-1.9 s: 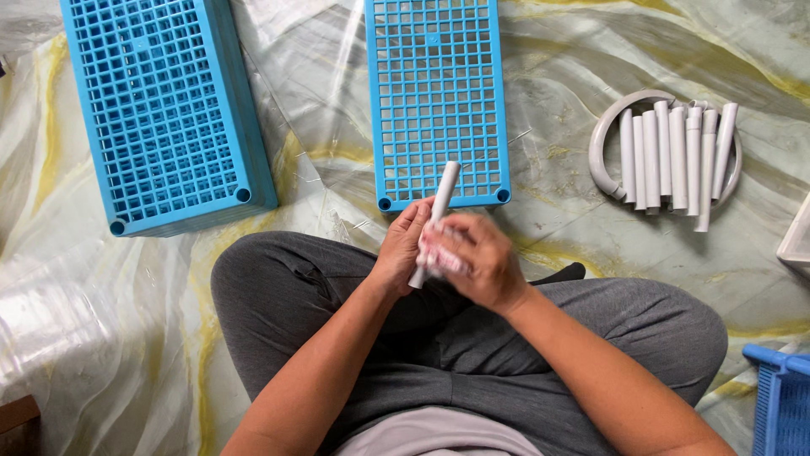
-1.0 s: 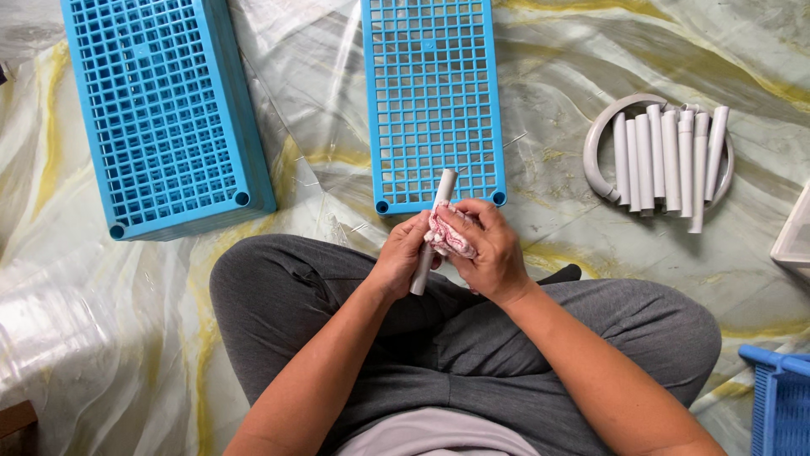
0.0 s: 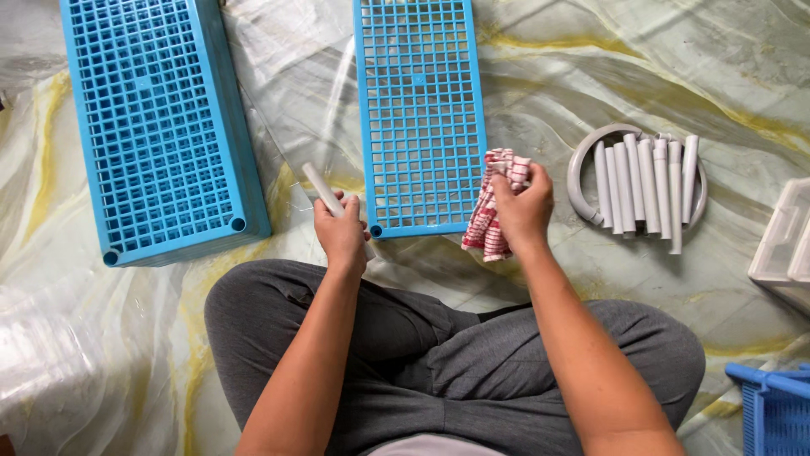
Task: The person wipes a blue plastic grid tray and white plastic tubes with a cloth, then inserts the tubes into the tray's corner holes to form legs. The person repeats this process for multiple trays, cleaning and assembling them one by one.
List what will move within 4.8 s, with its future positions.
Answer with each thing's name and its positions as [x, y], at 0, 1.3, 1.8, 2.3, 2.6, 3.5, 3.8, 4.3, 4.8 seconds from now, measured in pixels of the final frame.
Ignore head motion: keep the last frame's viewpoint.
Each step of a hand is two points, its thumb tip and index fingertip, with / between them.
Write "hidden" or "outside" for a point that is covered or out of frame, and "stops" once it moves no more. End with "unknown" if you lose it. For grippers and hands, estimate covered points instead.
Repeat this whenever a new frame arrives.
white plastic tube: [339, 212] [339, 223] [333, 221] [394, 213] [439, 225] [516, 208] [508, 212] [494, 214] [493, 214]
red and white checked cloth: [496, 203] [530, 185] [483, 250] [526, 222] [543, 214] stops
left hand: [357, 198]/[350, 199] [348, 205]/[344, 207] [342, 204]/[332, 204] [384, 210]/[388, 201] [425, 225]/[431, 217] [443, 249]/[433, 241] [414, 226]/[417, 231] [434, 236]/[429, 245] [452, 257]/[457, 216]
right hand: [497, 178]/[516, 168] [530, 180]/[550, 164] [479, 250]/[475, 233] [512, 201]/[538, 169] [467, 237]/[465, 222] [520, 205]/[523, 195] [509, 211]/[514, 197] [486, 219]/[492, 199] [482, 223]/[488, 202]

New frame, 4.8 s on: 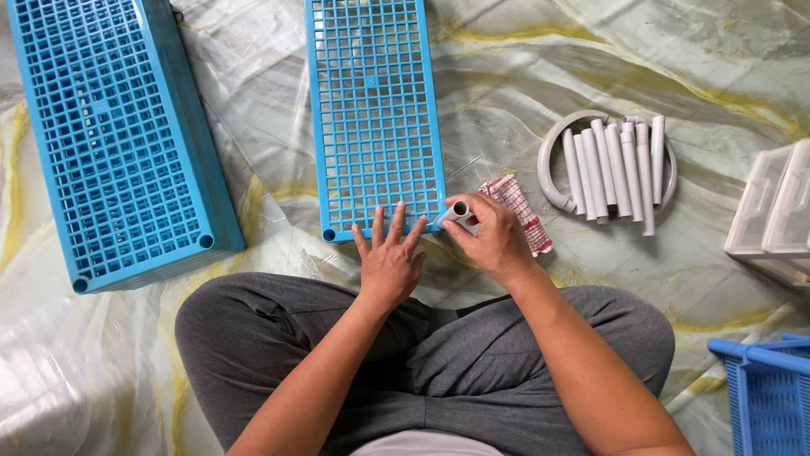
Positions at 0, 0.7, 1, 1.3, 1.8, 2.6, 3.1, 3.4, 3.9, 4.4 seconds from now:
blue plastic grid tray: [371, 81] [371, 81] [371, 81] [371, 81] [371, 81] [371, 81] [372, 54] [364, 51] stops
white plastic tube: [454, 214] [451, 213] [450, 213] [451, 213] [449, 214] [449, 210] [467, 169] [458, 170] stops
left hand: [424, 259]/[425, 218] [422, 261]/[426, 220] [422, 261]/[425, 220] [421, 261]/[424, 219] [420, 259]/[422, 219] [417, 258]/[422, 217] [411, 247]/[402, 204] [406, 245]/[397, 205] [493, 247]/[492, 240] [510, 217]/[515, 217]
right hand: [444, 224]/[449, 203] [443, 224]/[448, 207] [443, 225]/[441, 203] [440, 224]/[442, 206] [436, 224]/[436, 202] [436, 223]/[437, 205] [457, 178]/[461, 158] [481, 183]/[485, 167] [647, 196]/[649, 195] [610, 194]/[628, 192]

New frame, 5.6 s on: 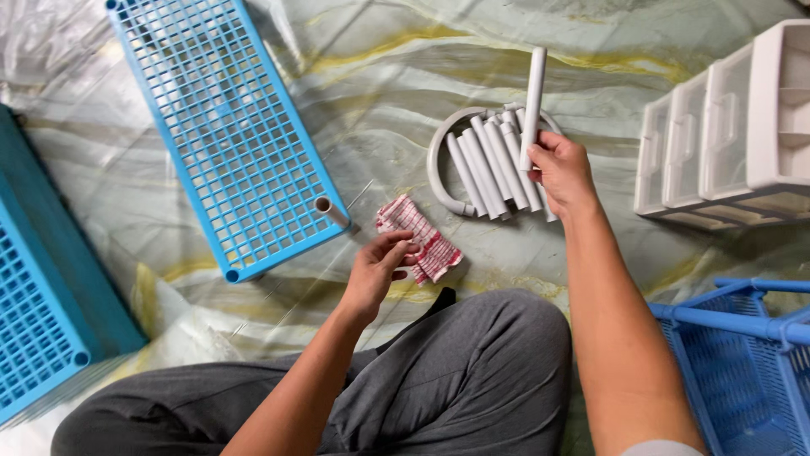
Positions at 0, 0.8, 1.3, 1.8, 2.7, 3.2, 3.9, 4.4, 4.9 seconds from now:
white plastic tube: [532, 109] [269, 308] [274, 325] [281, 339] [284, 343] [285, 336] [278, 329] [286, 335] [283, 337]
red and white checked cloth: [419, 239] [398, 250] [373, 277] [289, 318] [295, 308] [290, 313] [278, 403] [291, 324] [296, 328]
left hand: [405, 244]/[412, 236] [272, 313]/[280, 289] [266, 331]/[278, 301] [275, 326]/[293, 330] [276, 327]/[299, 320] [274, 326]/[300, 314] [261, 314]/[283, 295] [274, 320]/[296, 303] [270, 323]/[289, 306]
right hand: [528, 148]/[522, 139] [374, 251]/[392, 217] [357, 280]/[356, 251] [295, 332]/[259, 302] [276, 334]/[278, 306] [270, 331]/[265, 285] [278, 429]/[246, 413] [269, 337]/[260, 311] [276, 344]/[263, 317]

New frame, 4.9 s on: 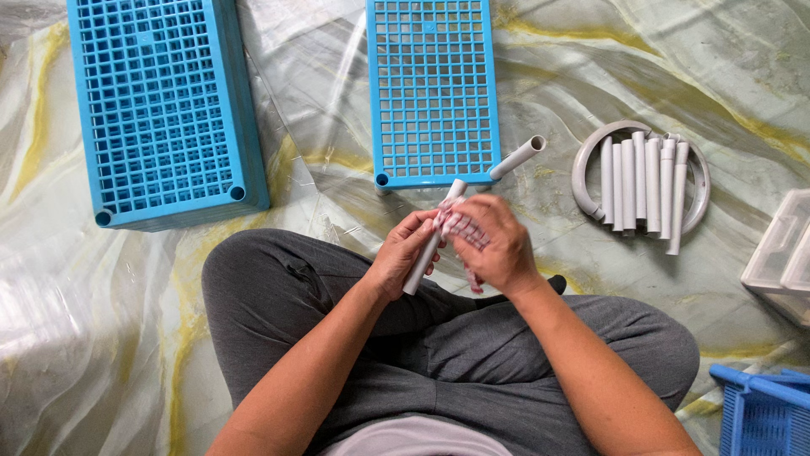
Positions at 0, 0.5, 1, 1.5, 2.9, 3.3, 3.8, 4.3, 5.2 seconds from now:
white plastic tube: [434, 237] [426, 225] [438, 235] [438, 238] [431, 238] [429, 239] [400, 219] [402, 206] [432, 183]
red and white checked cloth: [463, 232] [422, 283] [453, 237] [477, 218] [459, 222] [466, 230] [531, 240] [528, 246] [528, 246]
left hand: [429, 220]/[444, 214] [418, 212]/[432, 202] [430, 224]/[445, 212] [433, 226]/[447, 216] [427, 219]/[442, 210] [426, 219]/[443, 211] [399, 204]/[403, 189] [390, 199]/[386, 193] [366, 195]/[352, 178]
right hand: [448, 237]/[456, 208] [423, 301]/[415, 275] [444, 253]/[450, 225] [461, 222]/[468, 190] [449, 229]/[452, 199] [458, 228]/[460, 197] [502, 227]/[504, 201] [465, 217]/[467, 210] [461, 194]/[462, 180]

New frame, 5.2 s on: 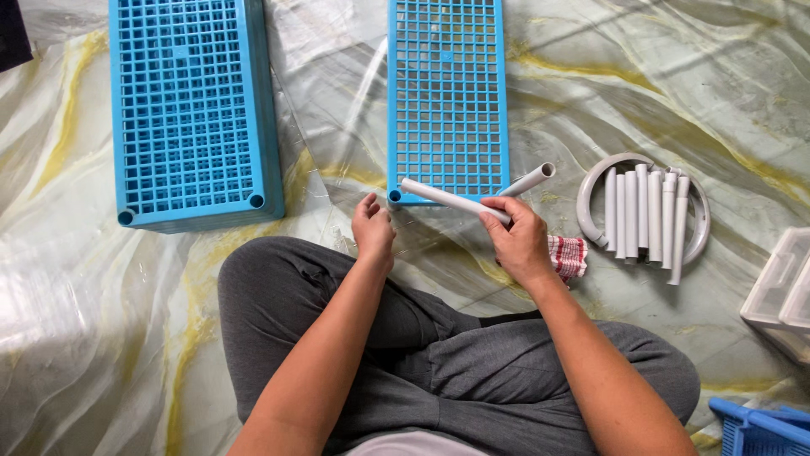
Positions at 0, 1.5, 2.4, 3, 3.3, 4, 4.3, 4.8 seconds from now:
blue plastic grid tray: [445, 56] [417, 57] [441, 56] [435, 57] [434, 59] [444, 69] [444, 70] [450, 68]
white plastic tube: [526, 182] [448, 215] [443, 221] [456, 222] [454, 216] [460, 218] stops
white plastic tube: [456, 203] [494, 192] [426, 140] [479, 162] [506, 194] [497, 204] stops
left hand: [388, 212]/[375, 196] [409, 204]/[400, 156] [420, 213]/[393, 182] [417, 207]/[391, 167] [406, 193]/[398, 171] [413, 199]/[415, 197] [412, 201]/[415, 198] [416, 200]/[377, 158]
right hand: [483, 214]/[484, 202] [539, 200]/[527, 191] [462, 161]/[451, 158] [518, 173]/[510, 162] [539, 203]/[537, 192] [527, 211]/[524, 199] stops

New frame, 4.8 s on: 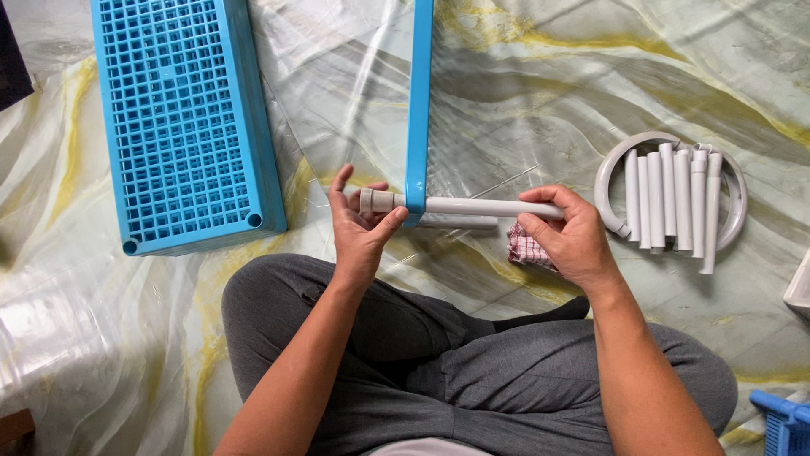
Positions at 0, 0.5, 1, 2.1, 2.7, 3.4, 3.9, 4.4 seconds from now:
blue plastic grid tray: [420, 70] [410, 69] [418, 71] [411, 68] [408, 67] [401, 64] stops
white plastic tube: [458, 222] [455, 223] [431, 223] [434, 224] [449, 224] [443, 221] [437, 225] [429, 225]
white plastic tube: [494, 208] [509, 189] [495, 204] [488, 207] [487, 208] [476, 206] stops
left hand: [402, 212]/[359, 170] [403, 215]/[379, 187] [408, 215]/[383, 188] [407, 214]/[382, 190] stops
right hand: [520, 216]/[520, 199] [540, 208]/[538, 196] [463, 208]/[469, 198] [472, 202]/[468, 199] [490, 224]/[502, 203] [458, 210]/[471, 204] [441, 206]/[469, 222] [432, 214]/[465, 214]

